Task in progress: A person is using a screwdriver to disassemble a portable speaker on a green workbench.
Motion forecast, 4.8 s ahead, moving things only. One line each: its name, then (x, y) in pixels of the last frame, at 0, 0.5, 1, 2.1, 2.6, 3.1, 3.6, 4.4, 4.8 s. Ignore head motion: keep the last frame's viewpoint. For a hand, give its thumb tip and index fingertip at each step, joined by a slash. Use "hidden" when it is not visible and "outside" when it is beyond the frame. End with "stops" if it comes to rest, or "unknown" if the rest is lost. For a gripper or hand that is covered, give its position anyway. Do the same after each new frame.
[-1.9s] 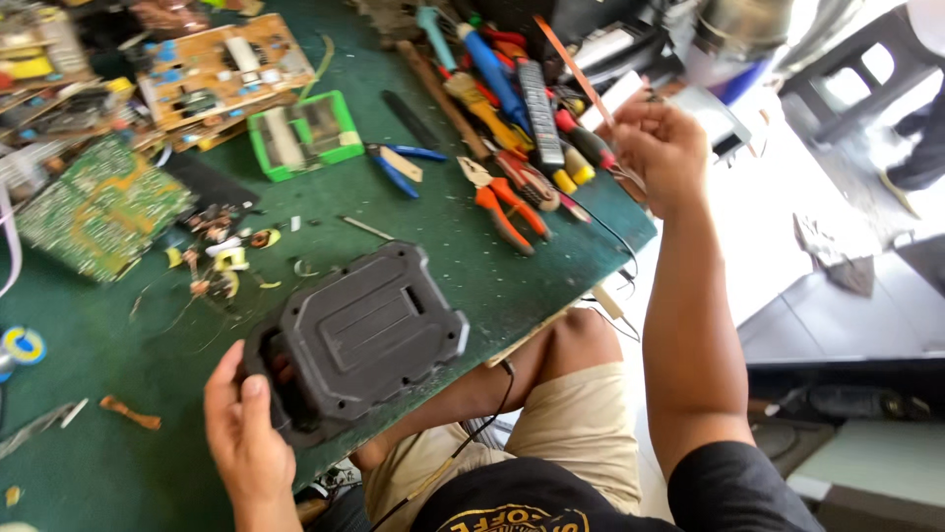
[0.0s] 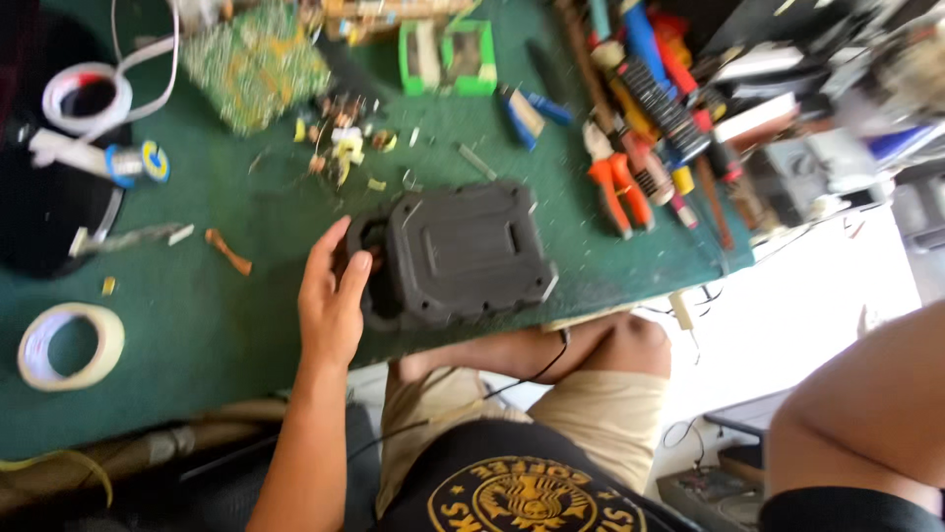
long screwdriver with yellow and black handle: hidden hidden (694, 180) (614, 190) (607, 183) (627, 198) (612, 204) (612, 193) (626, 194)

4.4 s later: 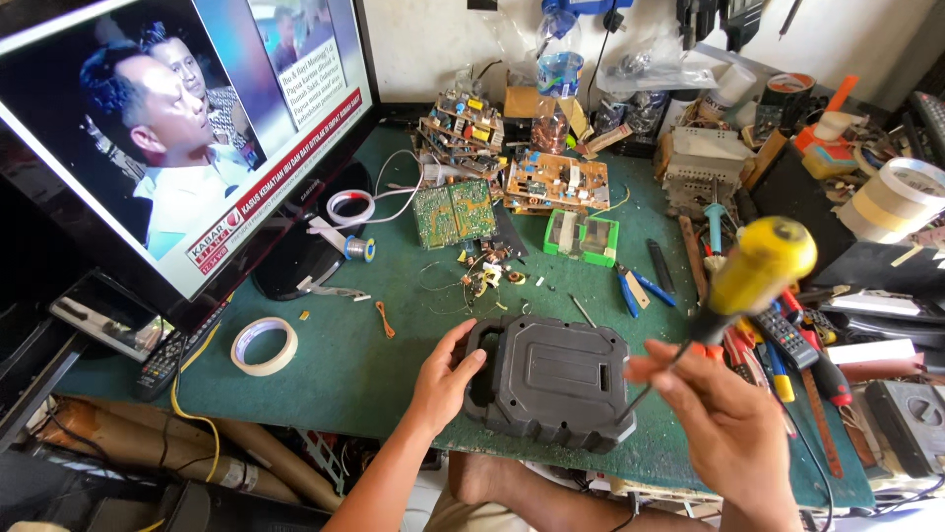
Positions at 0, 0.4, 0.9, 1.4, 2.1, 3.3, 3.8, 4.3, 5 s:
long screwdriver with yellow and black handle: (690, 343) (699, 343) (701, 341) (710, 353) (733, 340) (781, 335) (843, 295) (694, 260) (681, 251)
left hand: (479, 353)/(474, 321) (480, 352)/(475, 322) (483, 355)/(477, 323) (513, 355)/(509, 331) (652, 451)/(642, 378) (614, 448)/(619, 381) (562, 341)/(567, 341) (432, 330)/(431, 325) (438, 324)/(443, 314)
right hand: (653, 381)/(649, 362) (651, 381)/(657, 365) (664, 376)/(668, 360) (660, 372)/(682, 369) (676, 369)/(675, 348) (703, 355)/(711, 341) (764, 295)/(775, 296) (650, 277)/(665, 289) (659, 272)/(650, 263)

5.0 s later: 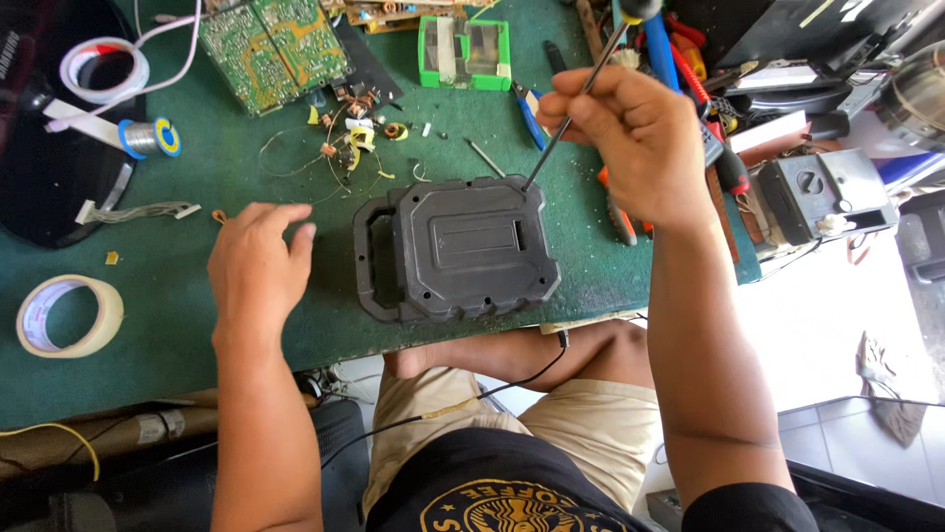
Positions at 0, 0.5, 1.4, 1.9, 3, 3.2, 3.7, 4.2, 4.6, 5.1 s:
long screwdriver with yellow and black handle: (602, 62) (599, 58) outside (595, 33) (598, 34) (596, 49) (596, 48) (603, 37) (611, 46) (655, 24)
left hand: (308, 227)/(311, 211) (490, 226)/(478, 180) (555, 153)/(574, 120) (536, 148)/(522, 124) (539, 266)/(508, 179) (537, 266)/(503, 179) (536, 260)/(502, 176) (538, 254)/(501, 172) (539, 251)/(502, 170) (525, 220)/(506, 165)
right hand: (576, 100)/(563, 88) (567, 103)/(558, 91) outside (564, 111)/(567, 72) (563, 94)/(566, 68) (552, 104)/(556, 92) (553, 115)/(557, 84) (555, 101)/(556, 70) (549, 105)/(564, 80) (598, 69)/(603, 56)

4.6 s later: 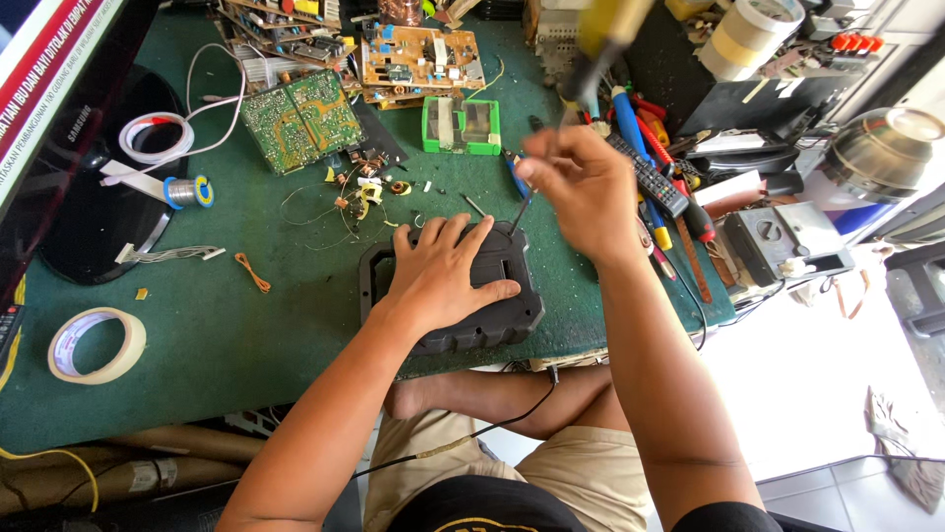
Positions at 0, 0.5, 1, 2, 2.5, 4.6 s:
long screwdriver with yellow and black handle: (565, 118) (592, 103) (592, 97) (500, 98) (460, 115) (468, 124)
left hand: (519, 284)/(488, 218) (508, 259)/(492, 213) (376, 223)/(377, 213) (485, 207)/(485, 192) (454, 207)/(443, 204) (440, 258)/(435, 226)
right hand: (520, 162)/(531, 143) (554, 135)/(557, 125) (552, 106)/(561, 97) (482, 147)/(491, 143) (459, 178)/(452, 151) (458, 180)/(451, 140)

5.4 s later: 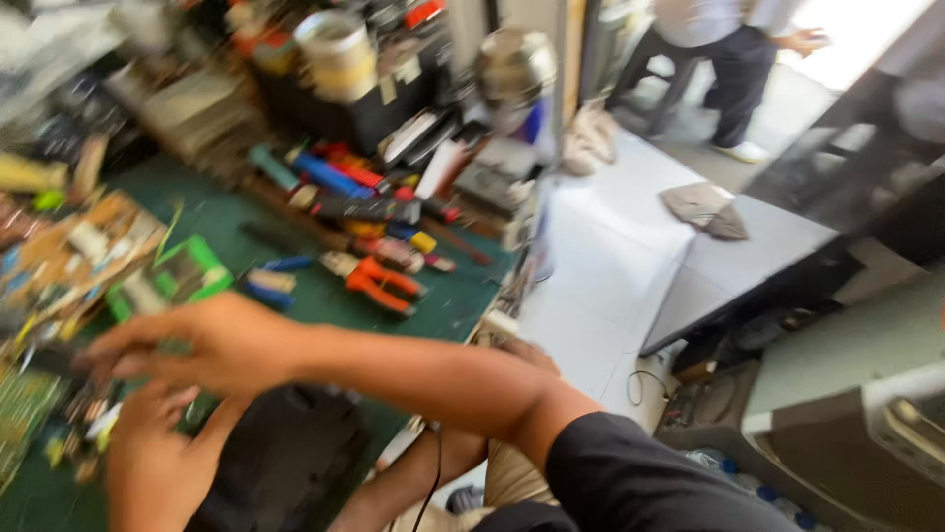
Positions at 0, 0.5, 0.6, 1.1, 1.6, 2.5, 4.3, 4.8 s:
black portable speaker: (288, 461) (221, 479) (224, 480) (225, 485) (221, 492) (186, 522) hidden hidden
long screwdriver with yellow and black handle: (81, 362) (113, 317) (105, 311) (117, 312) (105, 317) (44, 347) (29, 435) (25, 439)
left hand: (243, 396)/(192, 386) (236, 455)/(189, 412) (238, 452)/(193, 410) (243, 449)/(197, 406) (244, 448)/(198, 406) outside unknown
right hand: (136, 368)/(89, 350) (124, 383)/(125, 358) (124, 365)/(104, 350) (126, 386)/(124, 361) (128, 395)/(120, 373) (54, 424)/(33, 403) (65, 442)/(27, 433) (56, 459)/(20, 451)

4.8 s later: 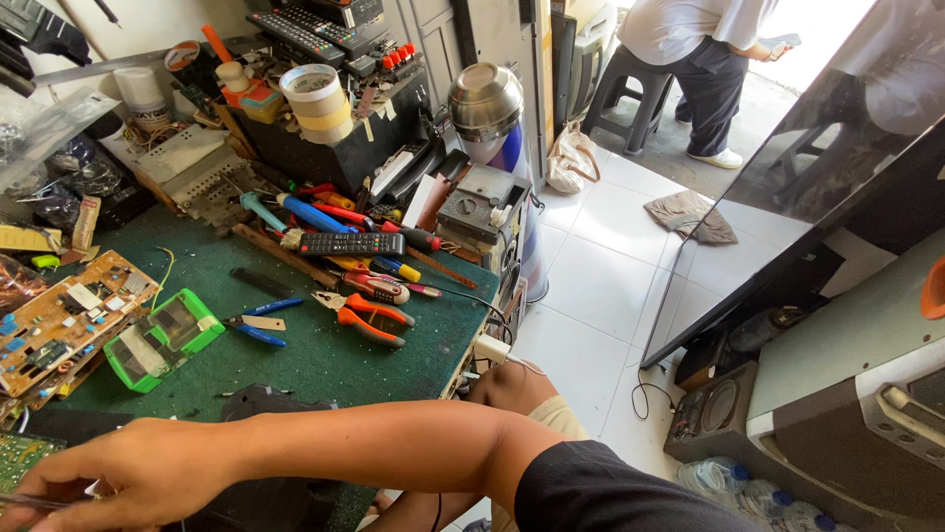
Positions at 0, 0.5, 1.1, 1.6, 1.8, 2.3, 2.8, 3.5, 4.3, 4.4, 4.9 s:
long screwdriver with yellow and black handle: (27, 501) outside outside outside outside outside outside outside (92, 426) (147, 402) (131, 453)
right hand: (58, 518)/(21, 514) (56, 531)/(8, 520) outside/(14, 522) outside/(2, 530) outside (15, 525)/(4, 510) outside outside (59, 395)/(80, 386) (116, 372)/(140, 346) (127, 525)/(121, 493)

